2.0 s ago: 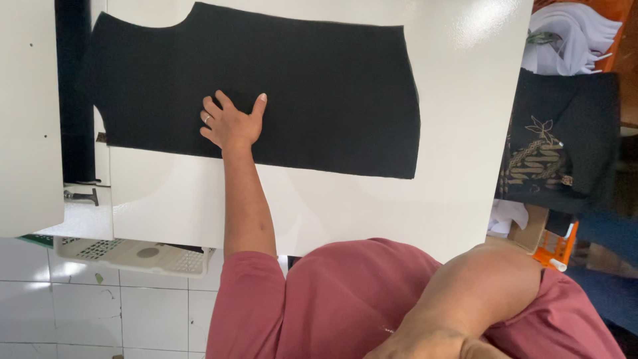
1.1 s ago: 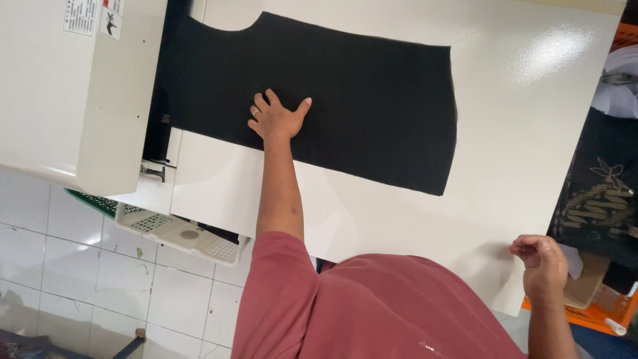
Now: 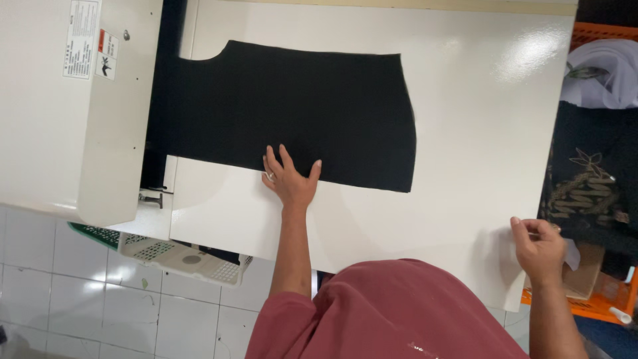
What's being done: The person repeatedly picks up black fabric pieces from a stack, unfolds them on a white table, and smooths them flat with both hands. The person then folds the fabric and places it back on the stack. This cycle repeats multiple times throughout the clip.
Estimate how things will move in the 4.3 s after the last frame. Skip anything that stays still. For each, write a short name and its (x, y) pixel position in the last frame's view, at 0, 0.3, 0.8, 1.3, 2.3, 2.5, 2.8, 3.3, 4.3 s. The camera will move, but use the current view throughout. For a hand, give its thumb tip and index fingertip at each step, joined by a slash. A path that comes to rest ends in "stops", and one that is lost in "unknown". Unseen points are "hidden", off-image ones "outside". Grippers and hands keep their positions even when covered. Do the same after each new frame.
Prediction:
black fabric panel: (274, 112) (354, 95) stops
black fabric panel: (595, 175) (595, 175) (621, 168) outside (551, 164) (511, 157) (439, 156) (373, 151) (378, 160)
left hand: (320, 163)/(282, 146) (336, 184)/(303, 164) (335, 176)/(303, 156) (337, 178)/(307, 157) (398, 132)/(406, 123) (359, 129)/(366, 118) (283, 135)/(285, 115) (222, 130)/(226, 132) (215, 146)/(220, 134)
right hand: (517, 222)/(517, 228) (567, 207)/(580, 211) (621, 204)/outside outside (537, 211)/(509, 192) (579, 215)/(562, 204) (534, 224)/(526, 240) (535, 186)/(537, 190) (535, 182)/(555, 181)

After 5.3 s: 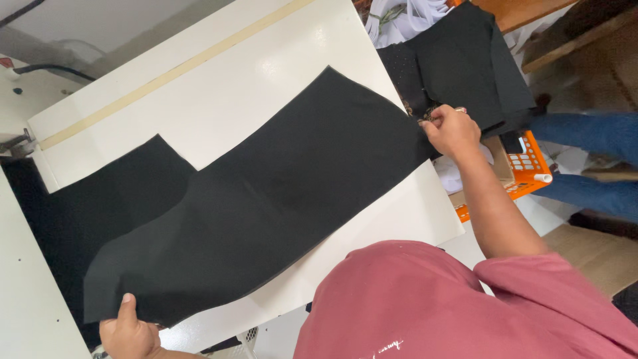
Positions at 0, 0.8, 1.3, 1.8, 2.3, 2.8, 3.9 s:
black fabric panel: (274, 199) (272, 206) (264, 206) (260, 184) (262, 176) (259, 177) (252, 182)
left hand: (128, 297)/(133, 291) (151, 311)/(146, 305) (128, 318)/(124, 315) (115, 275)/(117, 275) (234, 225)/(208, 221) (257, 224)/(223, 225) (215, 227)/(192, 234)
right hand: (421, 126)/(431, 118) (358, 129)/(374, 103) (369, 112)/(377, 108) (373, 110)/(382, 107) (372, 113)/(383, 92) (354, 157)/(362, 126) (364, 167)/(371, 139)

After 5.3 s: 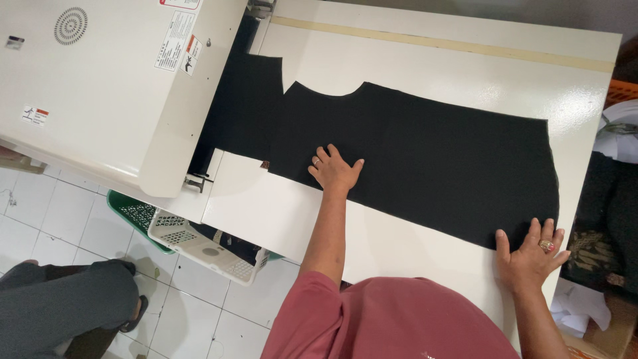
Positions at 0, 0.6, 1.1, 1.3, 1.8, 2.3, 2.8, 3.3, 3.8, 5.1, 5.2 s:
black fabric panel: (411, 160) (409, 158) (406, 160) (405, 159) (402, 158) (395, 156) (384, 154) (374, 151) (369, 151) (349, 138) (347, 137)
left hand: (361, 162)/(330, 146) (359, 162)/(328, 146) (356, 161)/(325, 143) (355, 160)/(324, 142) (353, 159)/(321, 142) (347, 156)/(316, 139) (338, 153)/(307, 136) (331, 151)/(301, 135) (327, 151)/(297, 135) (310, 138)/(280, 125) (309, 137)/(279, 124)
right hand: (501, 235)/(540, 222) (504, 237)/(543, 225) (505, 238)/(544, 227) (507, 240)/(547, 228) (511, 241)/(550, 228) (512, 241)/(552, 230) (512, 243)/(552, 230) (510, 244)/(550, 231) (513, 246)/(553, 234) stops

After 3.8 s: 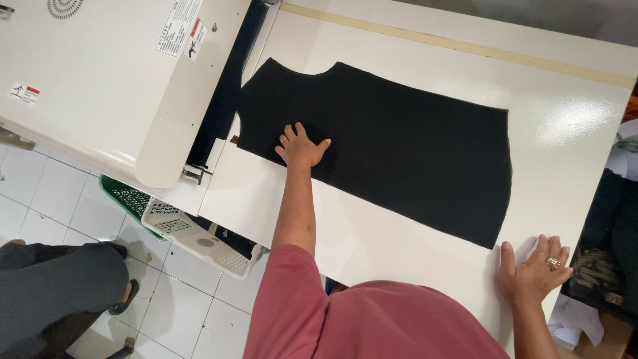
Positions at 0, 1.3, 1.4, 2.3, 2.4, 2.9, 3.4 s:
black fabric panel: (371, 146) (351, 131) (350, 129) (338, 125) (336, 124) (328, 121) (321, 119)
left hand: (328, 142)/(298, 124) (311, 127)/(281, 111) (310, 127)/(280, 111) (301, 123)/(270, 110) (300, 122)/(269, 109) (375, 127)/(346, 98) (428, 147)/(406, 108)

